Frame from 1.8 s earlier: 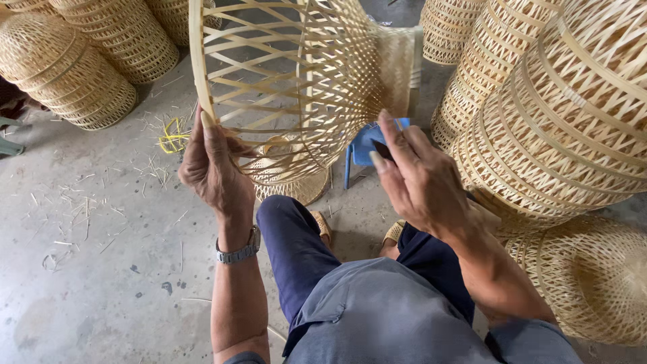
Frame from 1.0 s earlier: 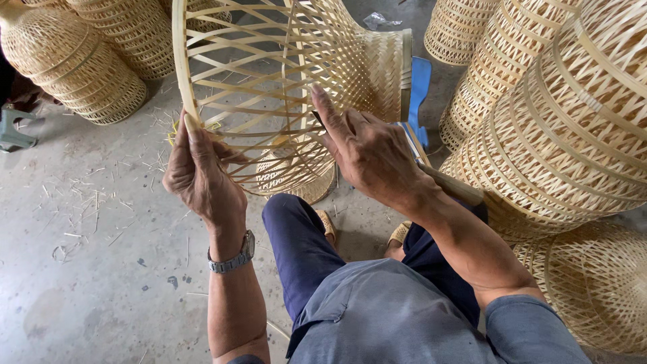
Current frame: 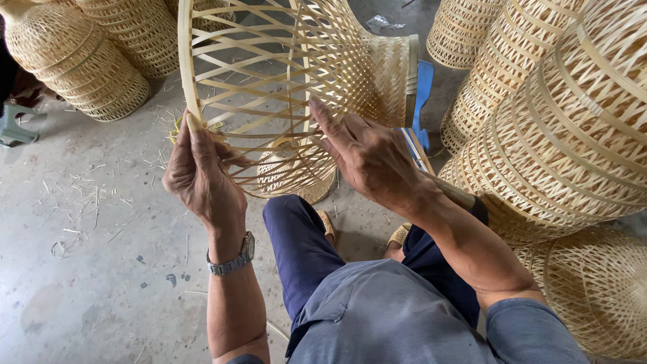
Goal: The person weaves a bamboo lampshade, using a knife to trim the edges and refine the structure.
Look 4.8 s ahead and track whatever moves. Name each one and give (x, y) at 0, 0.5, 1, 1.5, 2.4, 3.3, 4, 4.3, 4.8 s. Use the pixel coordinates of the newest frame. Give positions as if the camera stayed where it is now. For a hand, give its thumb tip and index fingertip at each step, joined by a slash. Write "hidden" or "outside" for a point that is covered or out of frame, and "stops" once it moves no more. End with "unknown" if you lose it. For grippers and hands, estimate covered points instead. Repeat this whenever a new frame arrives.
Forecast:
woven bamboo lampshade: (291, 89) (288, 90) (291, 93) (301, 102) (308, 106) (265, 82) (262, 85) (264, 93) (274, 103)
wooden-handled knife: (402, 164) (393, 164) (395, 164) (409, 163) (423, 166) (420, 176) (403, 154) (404, 150) (442, 136)
left hand: (196, 134)/(195, 111) (194, 133)/(192, 112) (195, 134)/(193, 112) (206, 129)/(208, 111) (207, 124)/(212, 106) (148, 126)/(147, 100) (149, 135)/(143, 106) (149, 129)/(151, 105) (159, 101)/(166, 88)
right hand: (323, 145)/(318, 102) (325, 153)/(325, 105) (323, 148)/(313, 110) (351, 147)/(321, 124) (355, 159)/(338, 130) (343, 160)/(350, 106) (324, 128)/(322, 77) (334, 129)/(312, 98) (344, 133)/(316, 112)

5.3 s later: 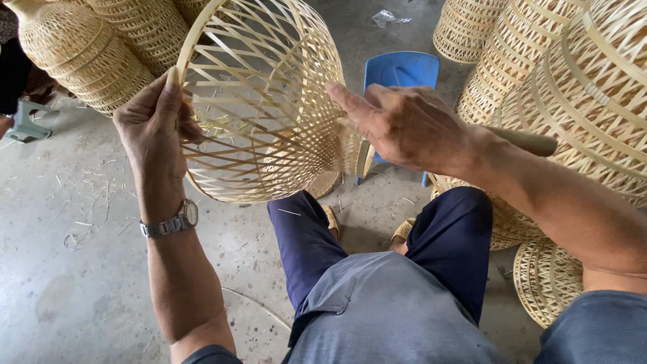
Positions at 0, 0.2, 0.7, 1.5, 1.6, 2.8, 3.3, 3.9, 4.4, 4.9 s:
woven bamboo lampshade: (273, 103) (271, 99) (273, 98) (286, 116) (288, 118) (245, 86) (274, 83) (338, 95) (342, 95) (344, 98)
wooden-handled knife: (450, 129) (419, 137) (414, 138) (434, 110) (438, 102) (449, 152) (408, 155) (459, 96) (467, 93) (464, 94)
left hand: (171, 78)/(180, 70) (168, 76)/(179, 70) (170, 78)/(179, 67) (191, 79)/(200, 74) (193, 79)/(200, 74) (123, 92)/(130, 81) (167, 134)/(171, 119) (261, 155)/(258, 140) (318, 153)/(267, 140) (331, 156)/(255, 140)
right hand: (354, 129)/(337, 86) (338, 135)/(331, 88) (322, 130)/(316, 84) (336, 124)/(315, 106) (337, 125)/(318, 108) (399, 89)/(405, 61) (343, 129)/(364, 130) (398, 83)/(417, 77) (414, 81)/(420, 73) (406, 85)/(418, 76)

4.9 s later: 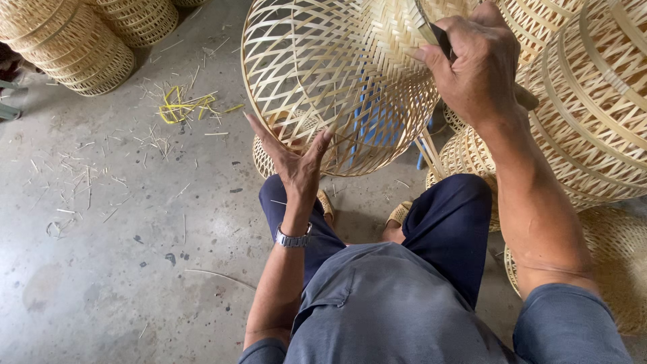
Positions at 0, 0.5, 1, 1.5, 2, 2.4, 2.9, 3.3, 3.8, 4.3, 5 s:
woven bamboo lampshade: (349, 69) (349, 64) (349, 62) (350, 65) (354, 68) (362, 67) (361, 70) (362, 65) (364, 70) (358, 69) (366, 66)
wooden-handled knife: (485, 66) (489, 64) (491, 59) (500, 61) (493, 79) (487, 85) (484, 98) (487, 108) (489, 129) (490, 133) (491, 140)
left hand: (332, 134)/(247, 116) (328, 139)/(252, 112) (309, 143)/(283, 113) (309, 149)/(276, 114) (340, 148)/(324, 127) (339, 150)/(329, 131) (337, 148)/(317, 127) (308, 126)/(279, 107) (327, 119)/(299, 96) (323, 124)/(296, 105) (327, 135)/(296, 110)
right hand: (420, 54)/(435, 44) (432, 53)/(441, 42) (453, 42)/(461, 38) (452, 41)/(464, 55) (449, 58)/(464, 74) (450, 66)/(462, 80) (440, 77)/(459, 83) (446, 84)/(463, 95) (443, 102)/(467, 102) (439, 106)/(466, 105) (447, 109)/(474, 108)

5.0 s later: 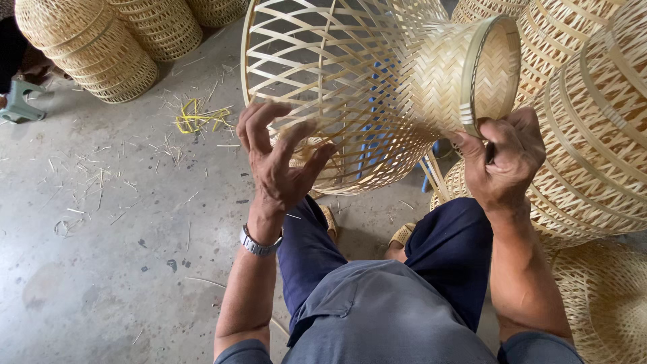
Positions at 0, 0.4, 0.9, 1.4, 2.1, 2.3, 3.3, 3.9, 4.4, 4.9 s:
woven bamboo lampshade: (376, 86) (376, 84) (382, 82) (369, 105) (360, 123) (366, 152) (367, 107) (379, 100) (389, 99) (396, 93)
wooden-handled knife: (492, 159) (489, 159) (482, 165) (506, 159) (503, 165) (501, 171) (487, 163) (482, 156) (482, 163) (481, 164)
left hand: (337, 147)/(310, 123) (336, 149)/(318, 124) (309, 123)/(245, 76) (248, 152)/(307, 121) (276, 175)/(325, 137) (279, 177)/(320, 144) (289, 151)/(281, 119) (290, 126)/(271, 106) (338, 145)/(327, 135) (284, 104)/(269, 87)
right hand: (451, 129)/(476, 129) (445, 133)/(468, 130) (445, 132)/(470, 136) (463, 144)/(478, 137) (463, 152)/(481, 143) (459, 172)/(486, 168) (445, 156)/(459, 156) (441, 145)/(470, 154) (442, 149)/(466, 155) (443, 148)/(464, 153)

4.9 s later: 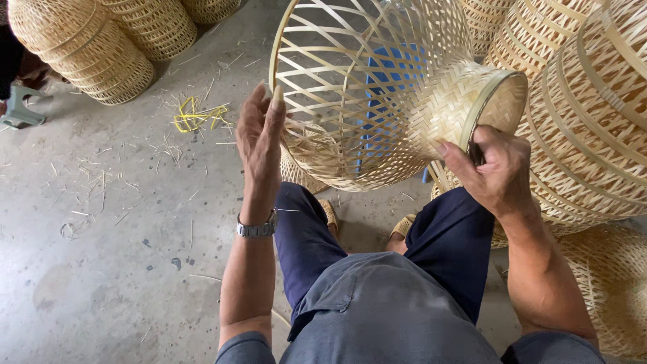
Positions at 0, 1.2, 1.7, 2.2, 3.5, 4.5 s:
woven bamboo lampshade: (392, 89) (377, 93) (314, 68) (319, 72) (294, 49) (325, 45)
wooden-handled knife: (480, 160) (488, 149) (437, 161) (422, 152) (423, 222) (460, 46)
left hand: (279, 103)/(264, 85) (259, 96)/(272, 88) (252, 90)/(257, 78) (240, 94)/(248, 86) (188, 95)/(195, 81) (218, 98)/(225, 88)
right hand: (441, 144)/(463, 149) (450, 138)/(472, 146) (369, 145)/(375, 99) (333, 134)/(331, 91) (432, 172)/(414, 160) (391, 46)/(417, 36)

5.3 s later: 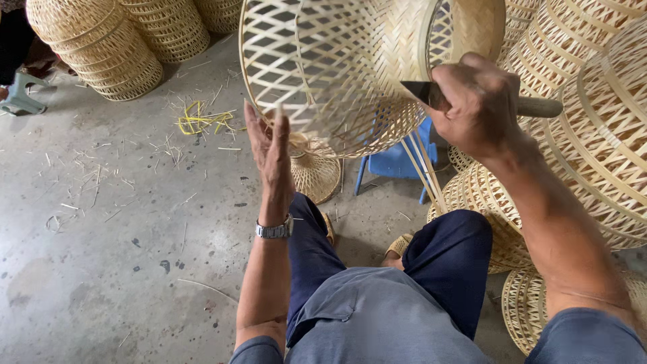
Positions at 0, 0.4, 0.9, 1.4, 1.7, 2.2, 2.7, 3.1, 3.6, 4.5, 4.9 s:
woven bamboo lampshade: (359, 61) (351, 68) (362, 79) (362, 78) (374, 80) (436, 94) (435, 96) (414, 103) (405, 104) (383, 121) (371, 136)
wooden-handled knife: (480, 99) (471, 126) (476, 141) (465, 162) (464, 157) hidden hidden hidden hidden hidden (481, 149)
left hand: (286, 121)/(245, 103) (256, 129)/(266, 129) (252, 121)/(275, 115) (272, 129)/(278, 123) (281, 139)/(286, 130) (456, 234)/(460, 214) (362, 203)/(294, 180) (280, 177)/(263, 151) (262, 179)/(253, 154) (275, 114)/(276, 103) (272, 107)/(278, 89)
right hand: (424, 84)/(444, 96) (419, 113)/(436, 117) (427, 125)/(445, 131) (439, 120)/(449, 135) (446, 121)/(449, 132) (441, 139)/(424, 140) (442, 133)/(425, 136) (430, 133)/(416, 138) (429, 126)/(417, 134) (469, 113)/(457, 125) (498, 114)/(478, 103)

